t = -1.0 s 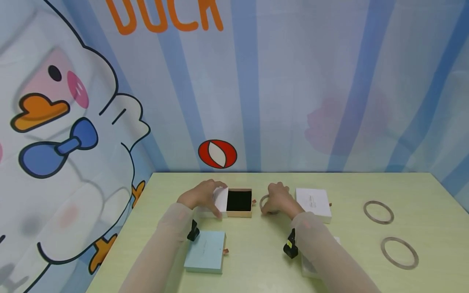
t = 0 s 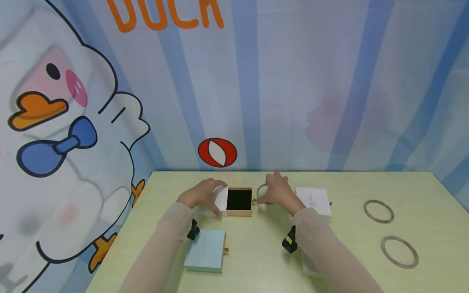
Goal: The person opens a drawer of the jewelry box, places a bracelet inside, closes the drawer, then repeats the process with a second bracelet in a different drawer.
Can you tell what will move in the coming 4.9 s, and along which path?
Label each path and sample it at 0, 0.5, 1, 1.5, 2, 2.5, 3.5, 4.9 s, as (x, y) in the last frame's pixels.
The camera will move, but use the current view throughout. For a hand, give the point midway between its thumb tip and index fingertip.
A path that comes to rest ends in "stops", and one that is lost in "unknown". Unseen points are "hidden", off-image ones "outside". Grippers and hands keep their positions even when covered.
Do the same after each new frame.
silver bangle bracelet: (265, 193) (258, 190) (251, 192) (245, 193) (241, 195) (238, 197) stops
right hand: (260, 193) (252, 189) (246, 190) (240, 192) (237, 194) (234, 196) stops

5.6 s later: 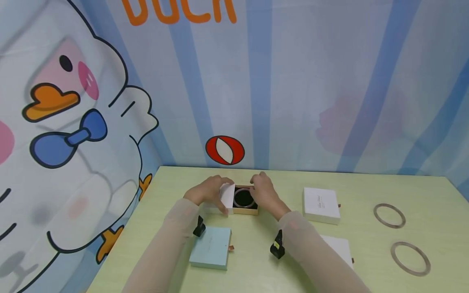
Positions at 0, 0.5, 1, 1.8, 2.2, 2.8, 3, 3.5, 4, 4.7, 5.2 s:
right hand: (249, 183) (255, 189) (257, 192) (259, 193) (259, 193) (259, 193) (258, 193) (257, 194) (253, 194) stops

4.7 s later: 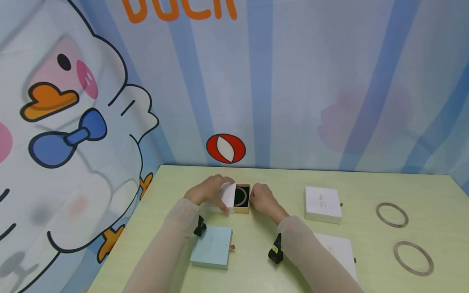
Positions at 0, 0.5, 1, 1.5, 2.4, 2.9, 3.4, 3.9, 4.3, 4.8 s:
right hand: (252, 193) (251, 194) (249, 193) (246, 195) (242, 195) (239, 195) (238, 195) (237, 195) (237, 197) (244, 191)

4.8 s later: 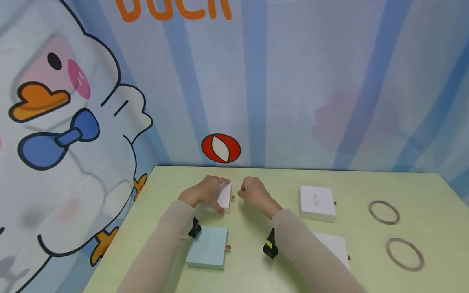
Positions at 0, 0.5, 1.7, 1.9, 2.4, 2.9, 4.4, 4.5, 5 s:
large white drawer jewelry box: (333, 249) (333, 249) (333, 249) (333, 249) (333, 249) (333, 249) (333, 259) stops
left hand: (229, 193) (233, 191) (269, 202) (276, 207) (295, 220) (306, 229) (328, 245) (328, 245) (332, 247)
right hand: (239, 191) (242, 186) (276, 188) (285, 192) (304, 202) (321, 213) (340, 245) (340, 247) (339, 252)

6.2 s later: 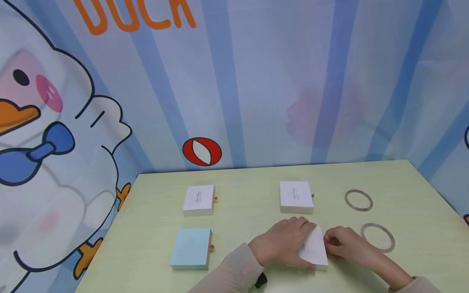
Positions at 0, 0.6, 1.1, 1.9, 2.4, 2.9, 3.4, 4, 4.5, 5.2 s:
large white drawer jewelry box: (310, 247) (310, 247) (312, 248) (314, 248) (315, 248) (316, 248) (318, 248) stops
right hand: (317, 241) (319, 241) (320, 241) (324, 241) (327, 241) (329, 242) (332, 242) (337, 242) (338, 242) (341, 241)

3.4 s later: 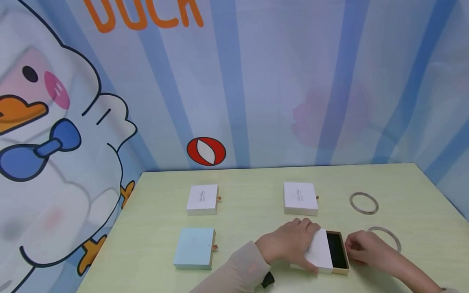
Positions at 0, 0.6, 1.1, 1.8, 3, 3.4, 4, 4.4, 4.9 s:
right hand: (337, 244) (341, 244) (343, 245) (346, 244) (350, 245) (351, 245) stops

